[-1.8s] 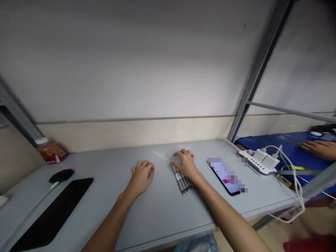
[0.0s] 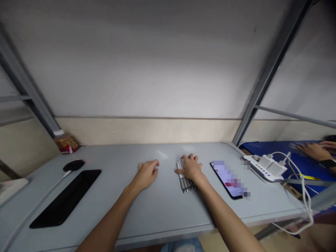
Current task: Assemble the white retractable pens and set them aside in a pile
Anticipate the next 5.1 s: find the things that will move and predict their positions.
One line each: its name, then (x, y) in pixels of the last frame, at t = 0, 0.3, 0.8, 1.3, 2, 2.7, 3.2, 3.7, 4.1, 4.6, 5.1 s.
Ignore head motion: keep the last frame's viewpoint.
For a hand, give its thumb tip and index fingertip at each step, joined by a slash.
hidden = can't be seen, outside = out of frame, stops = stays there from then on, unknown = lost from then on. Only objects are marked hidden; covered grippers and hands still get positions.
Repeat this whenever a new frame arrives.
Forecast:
bunch of white retractable pens: (185, 178) (187, 178) (191, 181) (191, 179) (180, 161) (171, 163) (169, 164) (163, 163) (164, 162) (161, 163) (164, 167)
white retractable pen: hidden hidden hidden hidden hidden hidden hidden hidden (168, 160) (177, 161) (177, 159)
left hand: (156, 169)/(159, 168) (156, 169)/(159, 169) (156, 169)/(159, 168) (157, 169)/(159, 168) (175, 178)/(176, 167) (178, 179)/(179, 166) (176, 173)/(177, 167) (173, 174)/(172, 171) (173, 172)/(169, 172) (171, 165)/(169, 172) (173, 172)/(173, 171)
right hand: (176, 172)/(182, 160) (178, 171)/(181, 161) (184, 171)/(179, 158) (182, 170)/(179, 156) (175, 158)/(180, 146) (163, 171)/(172, 150) (158, 180)/(170, 147) (164, 168)/(168, 150) (168, 162)/(167, 160) (179, 151)/(177, 150) (167, 163)/(167, 157)

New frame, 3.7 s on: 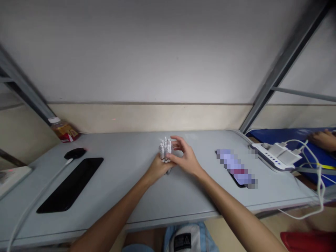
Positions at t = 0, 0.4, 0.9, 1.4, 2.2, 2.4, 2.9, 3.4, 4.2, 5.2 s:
bunch of white retractable pens: (165, 151) (166, 150) (163, 151) (166, 156) (165, 150) (163, 150) (163, 160) (163, 164) (162, 163) (160, 162)
white retractable pen: hidden (171, 148) (180, 149) (180, 147) (177, 152) (176, 151) (176, 156) (176, 158) (177, 162) (178, 161)
left hand: (176, 162)/(175, 159) (177, 160)/(172, 160) (174, 153)/(172, 160) (176, 160)/(176, 159) (173, 158)/(173, 155) (171, 155)/(170, 151) (169, 160)/(163, 152) (166, 156)/(164, 150) (161, 154)/(161, 149) (154, 152)/(157, 148)
right hand: (166, 157)/(171, 137) (170, 150)/(169, 148) (183, 139)/(180, 138) (170, 152)/(170, 145) (167, 156)/(166, 142) (169, 154)/(168, 141) (171, 159)/(171, 160) (171, 160)/(169, 155) (166, 167)/(165, 155) (162, 169)/(162, 155)

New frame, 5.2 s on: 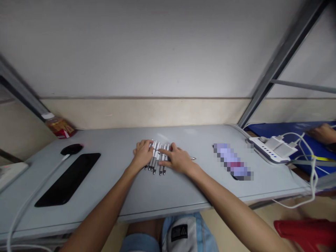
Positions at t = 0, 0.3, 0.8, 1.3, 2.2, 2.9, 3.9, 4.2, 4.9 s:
left hand: (151, 147)/(154, 144) (151, 148)/(153, 143) (155, 148)/(154, 143) (152, 148)/(153, 143) (154, 147)/(153, 143) (155, 148)/(154, 143) (156, 151)/(154, 143) stops

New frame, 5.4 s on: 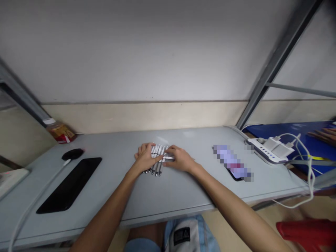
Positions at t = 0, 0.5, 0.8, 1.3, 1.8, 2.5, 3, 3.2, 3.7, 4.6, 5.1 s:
white retractable pen: (173, 158) (172, 159) (172, 159) (175, 155) (181, 153) (177, 146) (171, 144) (170, 143) (171, 146) (169, 148) (169, 150)
left hand: (162, 155)/(156, 146) (161, 155)/(155, 146) (162, 155)/(156, 145) (162, 154)/(156, 145) (171, 157)/(170, 151) (171, 155)/(172, 153) (166, 151)/(167, 150) (161, 148)/(163, 149) (163, 149)/(164, 149) (159, 151)/(161, 155) (168, 152)/(167, 153)
right hand: (164, 165)/(164, 154) (163, 166)/(164, 154) (164, 166)/(163, 151) (167, 158)/(166, 149) (176, 138)/(172, 144) (183, 134)/(175, 135) (179, 134)/(172, 138) (179, 137)/(177, 147) (178, 140)/(178, 153) (178, 146)/(179, 151) (174, 151)/(170, 151)

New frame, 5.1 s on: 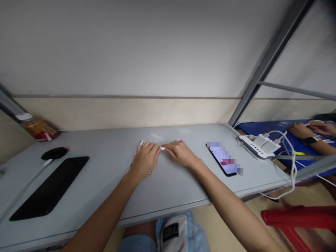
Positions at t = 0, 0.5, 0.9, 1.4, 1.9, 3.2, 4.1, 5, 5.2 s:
right hand: (166, 150)/(162, 149) (164, 153)/(163, 155) (165, 154)/(160, 150) (167, 153)/(163, 151) (167, 150)/(165, 150) (175, 137)/(173, 136) (167, 147)/(165, 144) (164, 152)/(162, 151) (164, 152)/(161, 151)

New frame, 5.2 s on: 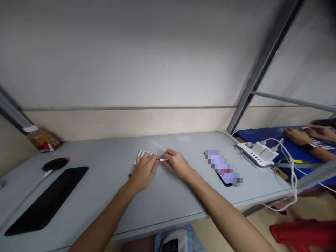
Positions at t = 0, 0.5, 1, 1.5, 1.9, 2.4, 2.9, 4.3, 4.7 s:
white retractable pen: (160, 160) (161, 157) (162, 158) (160, 155) (160, 156) (160, 158) (163, 157) (181, 156) (181, 157)
left hand: (159, 162)/(160, 164) (157, 161)/(159, 160) (154, 159)/(157, 161) (152, 159)/(155, 162) (153, 158)/(155, 162) (152, 161)/(154, 165) (153, 160)/(155, 163) (153, 165)/(152, 155) (153, 165)/(153, 156)
right hand: (163, 161)/(160, 161) (167, 157)/(164, 156) (169, 154)/(170, 160) (168, 158)/(167, 157) (168, 157)/(167, 156) (167, 157)/(169, 162) (169, 154)/(171, 161) (177, 144)/(178, 139) (177, 144)/(177, 140)

